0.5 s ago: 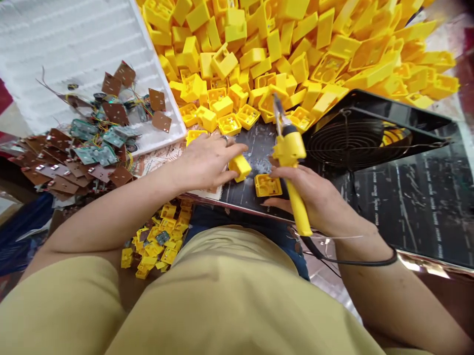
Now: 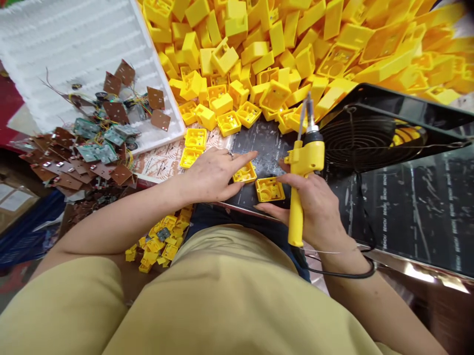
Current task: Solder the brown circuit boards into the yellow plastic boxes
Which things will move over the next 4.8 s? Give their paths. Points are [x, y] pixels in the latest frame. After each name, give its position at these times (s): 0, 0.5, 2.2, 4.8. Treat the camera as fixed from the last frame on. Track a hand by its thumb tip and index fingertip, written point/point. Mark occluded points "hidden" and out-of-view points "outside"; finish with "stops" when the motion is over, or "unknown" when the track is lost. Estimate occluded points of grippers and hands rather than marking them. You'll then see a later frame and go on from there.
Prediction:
yellow soldering gun: [304, 166] [338, 161] [317, 161] hidden
yellow plastic box: [245, 174] [254, 178] stops
yellow plastic box: [191, 158] [196, 160] [236, 176] [236, 176]
brown circuit board with wired parts: hidden hidden [172, 7] [181, 88]
left hand: [245, 183]/[259, 156] [203, 168]/[190, 150] outside/[132, 4] [222, 175]/[219, 176]
right hand: [258, 205]/[274, 181] [281, 197]/[299, 167] [281, 179]/[279, 165] unknown

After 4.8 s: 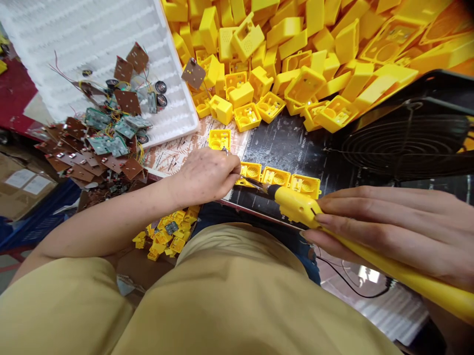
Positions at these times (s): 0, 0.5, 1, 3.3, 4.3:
yellow soldering gun: hidden hidden [330, 204] [351, 176] [372, 240]
brown circuit board with wired parts: [193, 73] [193, 73] [193, 73] [212, 171] hidden
left hand: [234, 174]/[230, 174] [236, 173]/[232, 174] [234, 167]/[234, 168] [200, 121]/[203, 121] [245, 174]/[244, 175]

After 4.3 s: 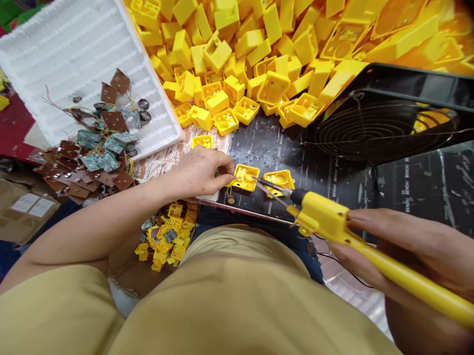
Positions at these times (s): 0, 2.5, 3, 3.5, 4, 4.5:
yellow soldering gun: [332, 223] hidden [289, 211] [308, 187] [326, 166] [297, 163]
yellow plastic box: [278, 182] [278, 182] [278, 182] [278, 182] [278, 182] [263, 184]
yellow plastic box: [245, 177] [245, 177] [245, 177] [245, 177] [245, 177] [158, 214]
yellow plastic box: hidden hidden hidden hidden [224, 177] [134, 213]
left hand: [229, 176]/[228, 177] [233, 167]/[231, 171] [234, 169]/[231, 171] [235, 169]/[231, 172] [223, 188]/[233, 161] [138, 208]/[161, 193]

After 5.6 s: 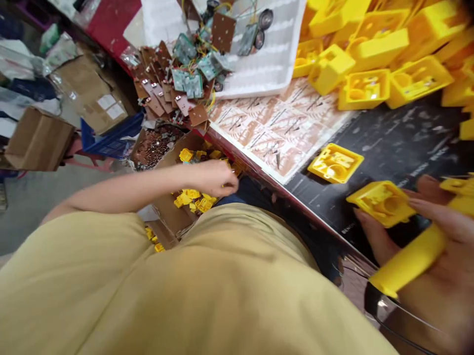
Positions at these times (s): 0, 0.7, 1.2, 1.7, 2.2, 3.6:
yellow soldering gun: hidden [455, 230] outside outside [441, 168] outside
yellow plastic box: hidden [384, 204] [386, 204] [403, 200] [380, 192] [393, 210]
yellow plastic box: [335, 163] [335, 163] [336, 166] [349, 180] stops
brown circuit board with wired parts: hidden hidden hidden hidden outside [350, 39]
left hand: [236, 189]/[237, 193] [200, 190]/[202, 189] [325, 165]/[373, 156] [339, 127]/[350, 101] unknown

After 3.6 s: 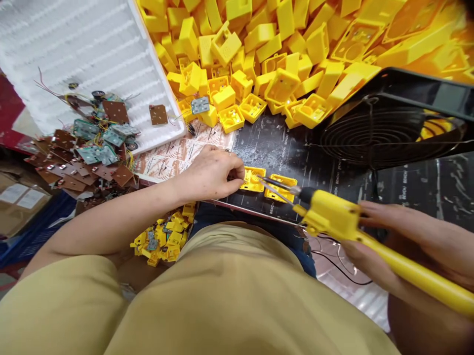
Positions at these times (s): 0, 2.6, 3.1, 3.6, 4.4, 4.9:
yellow soldering gun: [341, 220] [335, 203] [348, 206] [353, 202] [340, 201] [336, 187]
left hand: [237, 179]/[238, 182] [216, 147]/[210, 151] [220, 165]/[219, 167] [241, 170]/[241, 173] [239, 171]/[241, 174] [242, 167]/[243, 168]
right hand: [332, 240]/[350, 209] [301, 223]/[303, 216] [317, 235]/[320, 212] [366, 205]/[380, 175] [324, 224]/[333, 220] unknown

